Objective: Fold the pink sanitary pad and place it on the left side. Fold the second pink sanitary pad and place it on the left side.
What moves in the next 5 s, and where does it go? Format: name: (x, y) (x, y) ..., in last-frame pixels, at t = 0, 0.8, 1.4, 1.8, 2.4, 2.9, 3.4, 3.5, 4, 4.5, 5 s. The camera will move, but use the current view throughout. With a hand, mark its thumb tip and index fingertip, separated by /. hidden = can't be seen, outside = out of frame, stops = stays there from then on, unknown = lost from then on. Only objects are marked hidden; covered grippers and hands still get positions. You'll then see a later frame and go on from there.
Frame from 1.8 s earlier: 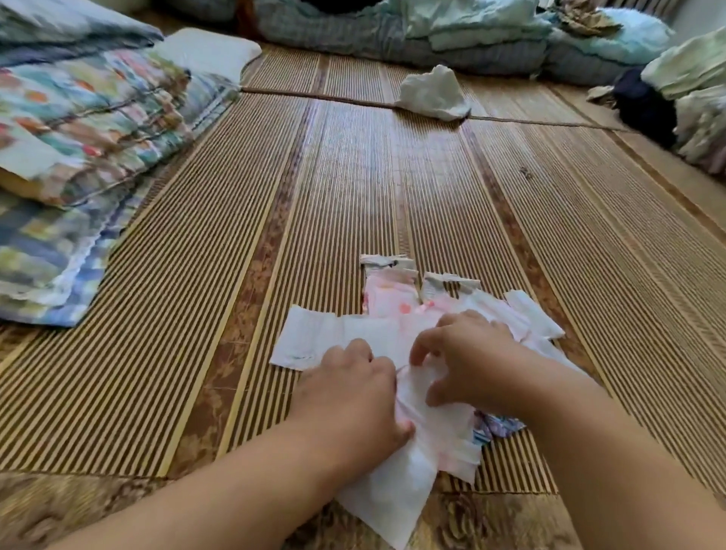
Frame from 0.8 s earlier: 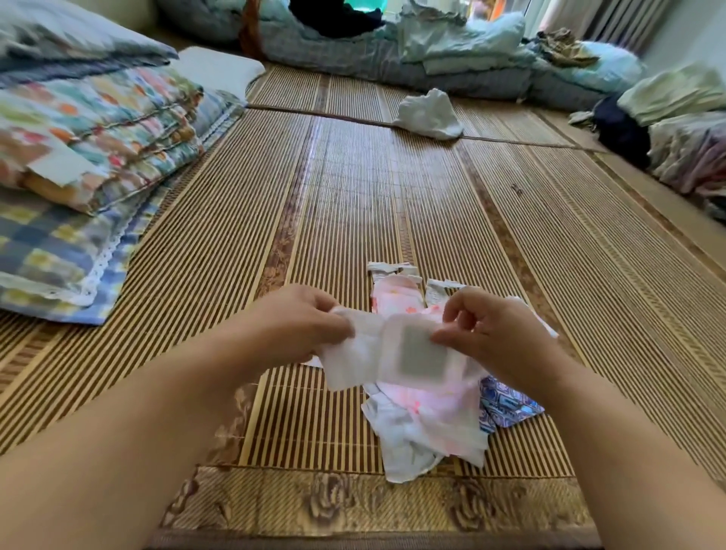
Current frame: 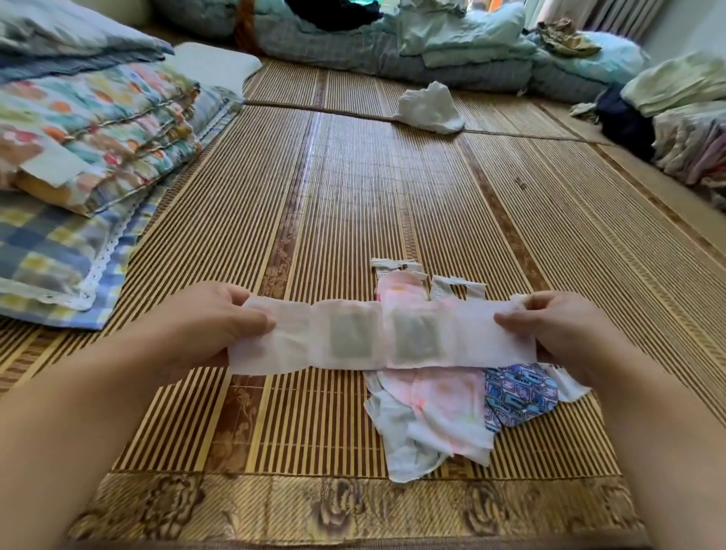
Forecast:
pink floral pad: (382, 336) (387, 340) (385, 337) (386, 336) (397, 323) (394, 323) (394, 307) (395, 290) (292, 268) (238, 267) (238, 267)
left hand: (276, 325)/(278, 323) (373, 281)/(344, 328) (324, 317)/(320, 325) (326, 311)/(322, 325) (367, 304)/(365, 312) (393, 332)/(395, 277) (388, 291)/(385, 276) (391, 312)/(372, 256) (279, 281)/(291, 246) (325, 291)/(310, 267) (342, 325)/(328, 323)
right hand: (492, 321)/(500, 323) (420, 283)/(399, 312) (437, 338)/(464, 340) (435, 342)/(457, 337) (436, 297)/(434, 309) (388, 313)/(387, 326) (387, 318)/(384, 310) (398, 302)/(391, 301) (422, 314)/(430, 270) (486, 323)/(483, 311) (479, 344)/(481, 353)

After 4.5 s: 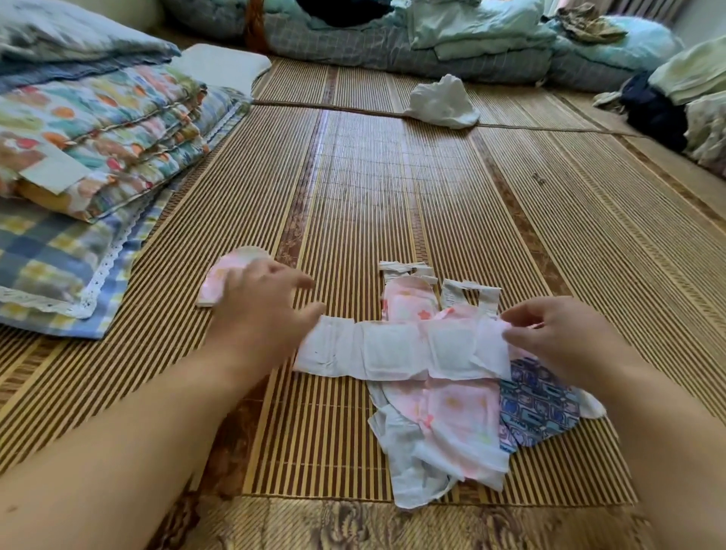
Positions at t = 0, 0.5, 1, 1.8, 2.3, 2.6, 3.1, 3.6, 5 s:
pink floral pad: (422, 349) (422, 348) (402, 343) (402, 348) (390, 351) (400, 351) (400, 350) (401, 333) (403, 329)
left hand: (327, 298)/(313, 272) (346, 334)/(332, 331) (324, 305)/(332, 312) (291, 337)/(302, 342) (346, 339)/(356, 303) (378, 338)/(390, 292) (338, 347)/(322, 337) (379, 325)/(376, 286) (404, 340)/(428, 292)
right hand: (501, 332)/(498, 318) (493, 355)/(495, 364) (515, 313)/(516, 307) (506, 320)/(508, 296) (403, 351)/(406, 310) (438, 334)/(416, 312) (450, 340)/(478, 342) (432, 304)/(434, 314) (427, 299)/(430, 277)

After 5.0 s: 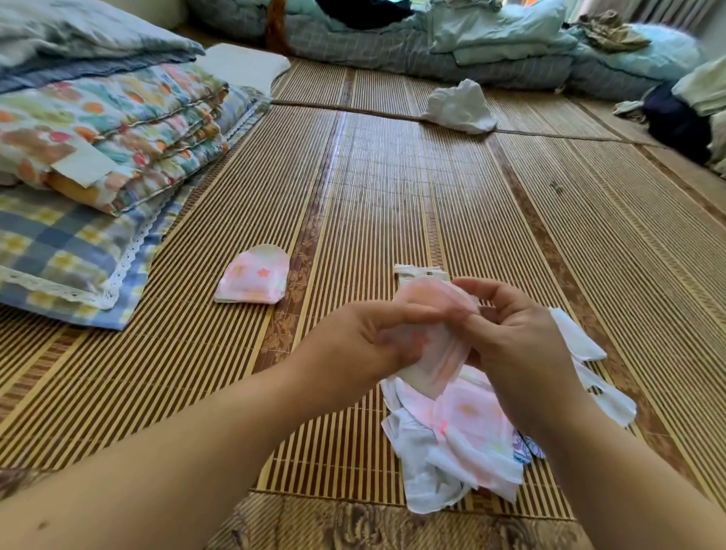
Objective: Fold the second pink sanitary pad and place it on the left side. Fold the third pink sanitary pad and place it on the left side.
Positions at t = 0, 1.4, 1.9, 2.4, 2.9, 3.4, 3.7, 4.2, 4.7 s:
pink floral pad: (432, 335) (263, 269) (265, 271) (281, 293) stops
pink floral pad: (474, 413) (474, 413) (474, 413) (474, 413) (510, 397) (495, 331) (463, 334) (454, 383) (453, 391)
left hand: (422, 345)/(448, 298) (214, 276)/(239, 242) (212, 273)/(242, 243) (417, 362)/(425, 320) (508, 459)/(491, 457) (454, 230)/(467, 249) (331, 265)/(344, 272) (309, 338)/(308, 316) (450, 347)/(444, 322)
right hand: (447, 304)/(449, 283) (439, 365)/(452, 314) (439, 363)/(452, 315) (479, 340)/(479, 309) (508, 390)/(492, 362) (497, 353)/(498, 367) (540, 324)/(536, 330) (554, 342)/(553, 331) (459, 339)/(435, 322)

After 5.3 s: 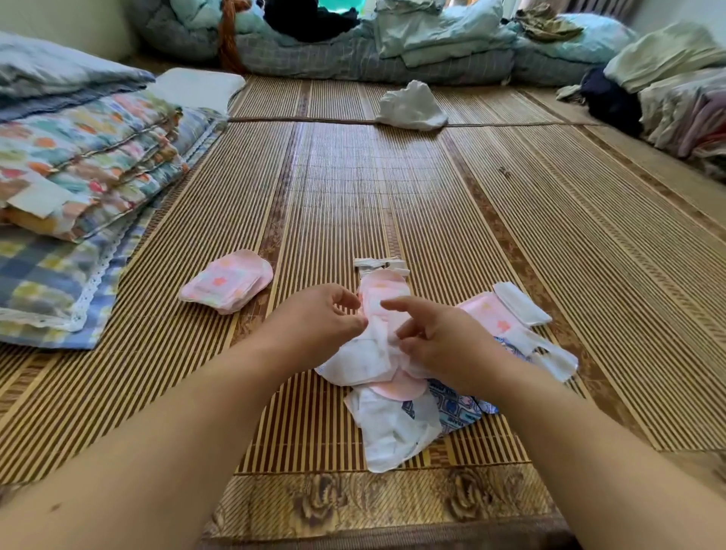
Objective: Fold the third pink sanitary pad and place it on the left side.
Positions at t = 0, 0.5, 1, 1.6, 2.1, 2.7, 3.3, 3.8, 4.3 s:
pink floral pad: (383, 356) (392, 349) (393, 349) (405, 336) (388, 337) (381, 340) (211, 259) (226, 269) (228, 282)
left hand: (370, 315)/(365, 303) (343, 328)/(330, 307) (349, 356)/(321, 351) (358, 328)/(353, 298) (379, 311)/(379, 278) (377, 314)/(379, 308) (209, 265)/(224, 261) (208, 285)/(219, 275) (246, 281)/(211, 248)
right hand: (399, 336)/(376, 299) (415, 303)/(419, 281) (418, 345)/(450, 332) (454, 303)/(457, 314) (377, 313)/(381, 317) (351, 342)/(356, 336) (408, 356)/(424, 315) (409, 350)/(422, 308) (424, 342)/(432, 307)

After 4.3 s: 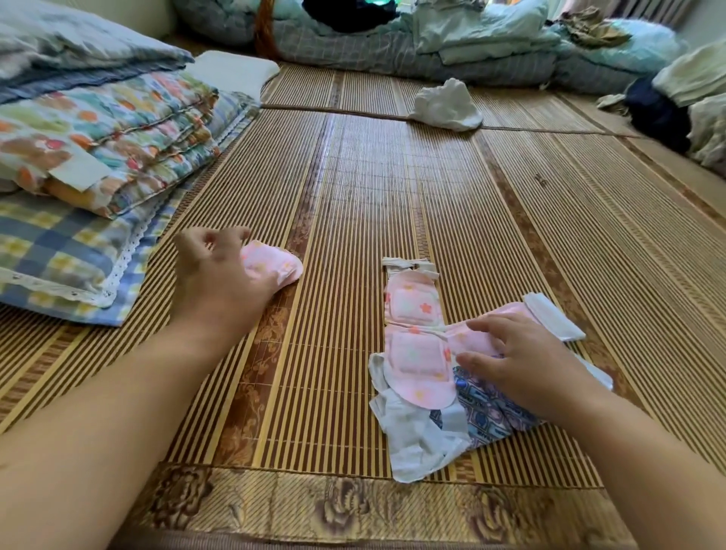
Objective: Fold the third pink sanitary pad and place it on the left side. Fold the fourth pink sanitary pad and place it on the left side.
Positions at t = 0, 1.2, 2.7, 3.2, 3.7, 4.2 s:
pink floral pad: (414, 329) (410, 311) (428, 375) (429, 377) (420, 376) (414, 373)
left hand: (276, 272)/(243, 235) (421, 283)/(427, 309) (311, 338)/(305, 337) (433, 346)/(429, 340) (416, 322)/(422, 323) (376, 360)/(358, 334)
right hand: (454, 350)/(463, 315) (433, 379)/(437, 303) (543, 346)/(542, 344) (457, 303)/(445, 335) (455, 354)/(426, 313) (423, 381)/(432, 342)

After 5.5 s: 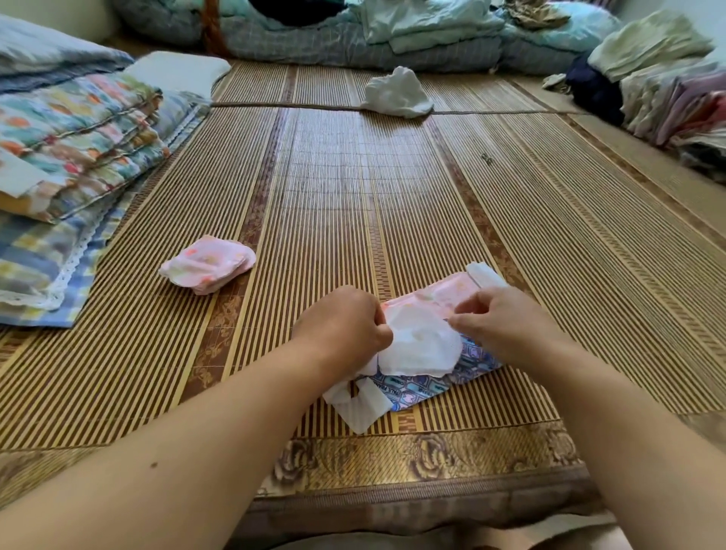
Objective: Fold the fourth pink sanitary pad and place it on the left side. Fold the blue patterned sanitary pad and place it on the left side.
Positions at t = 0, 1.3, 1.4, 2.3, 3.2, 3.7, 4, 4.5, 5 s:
pink floral pad: (397, 344) (383, 340) (381, 333) (382, 307) (203, 245) (213, 255) (204, 255) stops
blue patterned pad: (437, 379) (437, 379) (437, 379) (437, 379) (437, 379) (437, 379) (437, 379) (418, 372) (390, 293)
left hand: (386, 325)/(381, 338) (334, 313)/(329, 298) (352, 305)/(343, 267) (372, 291)/(384, 275) (172, 249)/(194, 213) (176, 236)/(190, 223) (327, 307)/(334, 277) (376, 381)/(371, 389) (244, 214)/(253, 232)
right hand: (447, 317)/(451, 316) (441, 332)/(449, 337) (431, 312)/(436, 315) (370, 316)/(375, 285) (383, 360)/(394, 303) (386, 360)/(391, 300) (392, 365)/(396, 306) (391, 381)/(393, 312) (437, 320)/(450, 341)

